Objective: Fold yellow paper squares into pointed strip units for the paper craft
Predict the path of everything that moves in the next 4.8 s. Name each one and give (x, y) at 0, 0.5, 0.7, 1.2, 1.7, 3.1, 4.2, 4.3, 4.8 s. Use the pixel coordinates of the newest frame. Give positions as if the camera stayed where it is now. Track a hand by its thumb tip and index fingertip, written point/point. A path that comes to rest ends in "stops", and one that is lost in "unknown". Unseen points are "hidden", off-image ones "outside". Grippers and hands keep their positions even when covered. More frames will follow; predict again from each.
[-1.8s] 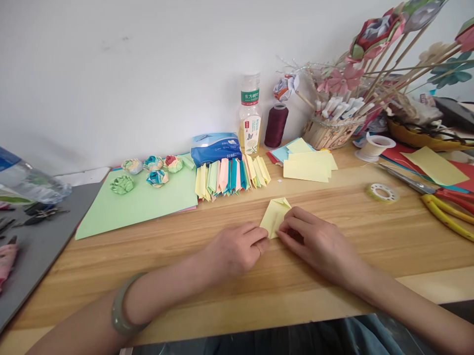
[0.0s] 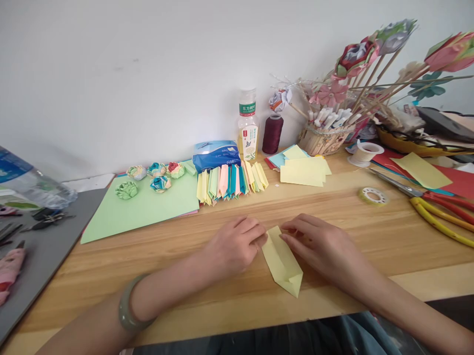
yellow paper folded into a pointed strip: (282, 260) (282, 263) (282, 264) (281, 265) (282, 264) (271, 225) (270, 215) stops
left hand: (263, 242)/(265, 242) (265, 240)/(262, 243) (265, 240)/(260, 245) (262, 242)/(267, 241) (263, 242)/(267, 240) (260, 234)/(257, 241) (257, 222)/(259, 229) (258, 221)/(259, 228) (259, 217)/(256, 226)
right hand: (285, 234)/(283, 236) (283, 236)/(278, 240) (282, 242)/(277, 244) (284, 243)/(276, 243) (295, 243)/(282, 241) (296, 228)/(289, 230) (289, 216)/(290, 224) stops

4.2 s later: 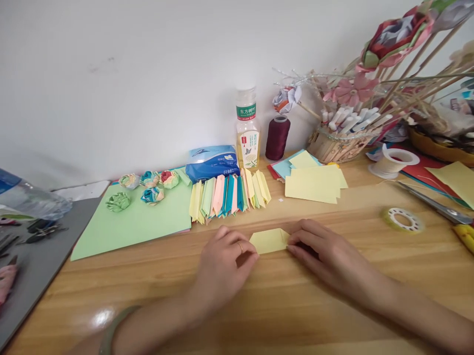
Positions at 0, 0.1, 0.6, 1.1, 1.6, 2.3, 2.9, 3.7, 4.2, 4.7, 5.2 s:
yellow paper folded into a pointed strip: (269, 241) (269, 240) (270, 239) (270, 239) (270, 240) (271, 241) (269, 243) (267, 268) (270, 265) (272, 261) (269, 260)
left hand: (254, 250)/(256, 257) (255, 248)/(255, 255) (256, 242)/(252, 252) (254, 243)/(253, 251) (252, 244)/(252, 252) (250, 245)/(259, 249) (240, 258)/(258, 256) (266, 252)/(277, 248) (262, 282)/(262, 275) (258, 274)/(257, 281) (259, 270)/(258, 277)
right hand: (292, 243)/(293, 253) (292, 242)/(292, 251) (291, 241)/(292, 250) (290, 237)/(290, 249) (289, 236)/(291, 249) (294, 238)/(292, 246) (317, 263)/(289, 251) (305, 261)/(277, 244) (294, 268)/(278, 258) (294, 258)/(286, 258) (286, 254)/(288, 262)

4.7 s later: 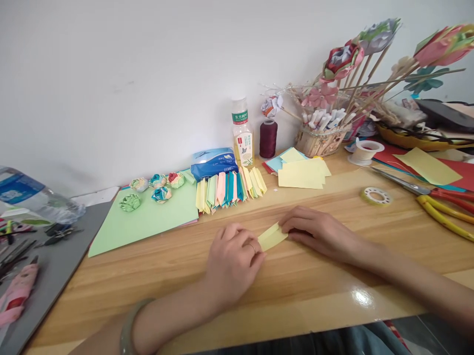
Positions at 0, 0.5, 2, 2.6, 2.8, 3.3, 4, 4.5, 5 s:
yellow paper folded into a pointed strip: (271, 237) (269, 237) hidden (269, 235) (271, 234) (262, 243) (267, 237) (264, 235) (263, 235)
left hand: (261, 249)/(260, 254) (261, 247)/(260, 252) (275, 274)/(272, 243) (270, 280)/(266, 250) (270, 280)/(267, 249) (263, 304)/(260, 258) (263, 246)/(264, 250) (251, 238)/(255, 239) (251, 238)/(261, 230)
right hand: (289, 232)/(283, 235) (283, 229)/(285, 237) (283, 255)/(265, 234) (298, 254)/(276, 227) (302, 250)/(280, 222) (287, 276)/(264, 234) (282, 240)/(268, 234) (272, 226)/(272, 232) (272, 223)/(274, 223)

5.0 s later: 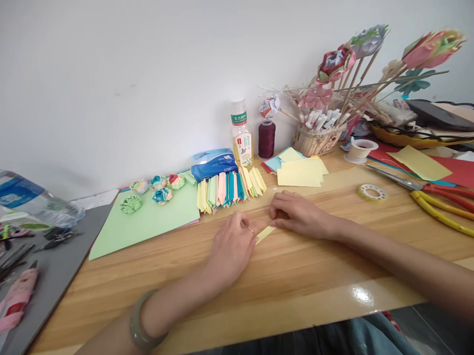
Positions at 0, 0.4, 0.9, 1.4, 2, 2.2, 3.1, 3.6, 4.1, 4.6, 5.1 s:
yellow paper folded into a pointed strip: (264, 233) (270, 228) (263, 229) (263, 232) (266, 234) (279, 223) (268, 226) (274, 223) (387, 95) (258, 168) (258, 168)
left hand: (252, 236)/(262, 228) (251, 237)/(269, 232) (258, 232)/(260, 234) (255, 233)/(254, 239) (256, 218)/(255, 243) (236, 201)/(238, 220) (251, 228)/(248, 238) (252, 224)/(250, 233) (253, 227)/(253, 233) (256, 235)/(256, 241) (257, 236)/(259, 241)
right hand: (273, 221)/(275, 221) (281, 210)/(283, 214) (268, 230)/(269, 232) (270, 231)/(283, 244) (278, 234)/(296, 250) (289, 228)/(308, 244) (315, 223)/(314, 232) (318, 206)/(310, 201) (406, 120)/(399, 105) (306, 182)/(305, 180) (311, 177)/(316, 181)

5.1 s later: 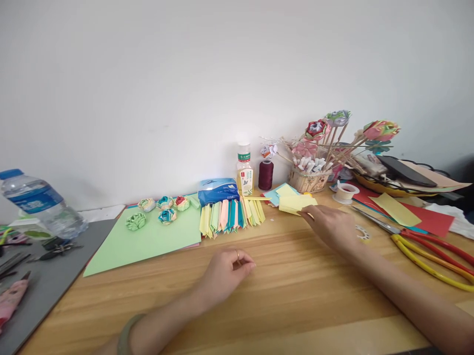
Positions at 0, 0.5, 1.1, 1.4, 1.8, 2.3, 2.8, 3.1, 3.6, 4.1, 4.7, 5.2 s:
rectangular yellow paper sheet: (296, 204) (301, 202) (265, 275) (279, 290) (282, 290) (280, 292) (279, 291) (278, 289) (273, 268) stops
left hand: (253, 264)/(254, 270) (257, 272)/(260, 278) (257, 281)/(259, 288) (269, 301)/(272, 310) (260, 294)/(260, 300) (257, 298)/(260, 303) (254, 298)/(258, 306) (254, 291)/(258, 300) (253, 273)/(258, 278) (259, 280)/(273, 278) (257, 291)/(266, 275) (250, 294)/(262, 277)
right hand: (302, 212)/(306, 216) (298, 198)/(313, 208) (277, 283)/(271, 291) (300, 290)/(297, 300) (298, 283)/(296, 275) (300, 280)/(298, 275) (301, 281)/(304, 285) (299, 277)/(302, 282) (295, 261)/(296, 264) (291, 277)/(276, 260) (275, 330)/(264, 274) (273, 330)/(262, 275)

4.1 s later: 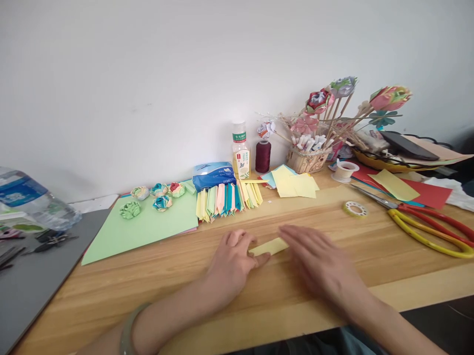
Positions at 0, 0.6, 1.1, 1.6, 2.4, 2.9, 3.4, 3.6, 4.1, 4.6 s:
rectangular yellow paper sheet: (270, 248) (272, 246) (271, 246) (270, 248) (270, 249) (268, 244) (262, 246) (259, 247) (282, 230) (258, 232)
left hand: (258, 258)/(272, 256) (256, 268)/(264, 253) (249, 272)/(261, 255) (249, 269)/(258, 255) (249, 276)/(253, 260) (249, 264)/(254, 257) (249, 252)/(251, 261) (245, 246)/(250, 254) (247, 234)/(246, 233) (250, 227)/(243, 227)
right hand: (290, 254)/(275, 239) (274, 302)/(263, 253) (272, 303)/(261, 254) (281, 297)/(270, 249) (293, 277)/(284, 239) (264, 262)/(255, 258) (264, 251)/(264, 259) (278, 244)/(274, 250) (300, 229)/(301, 240) (272, 236)/(274, 249)

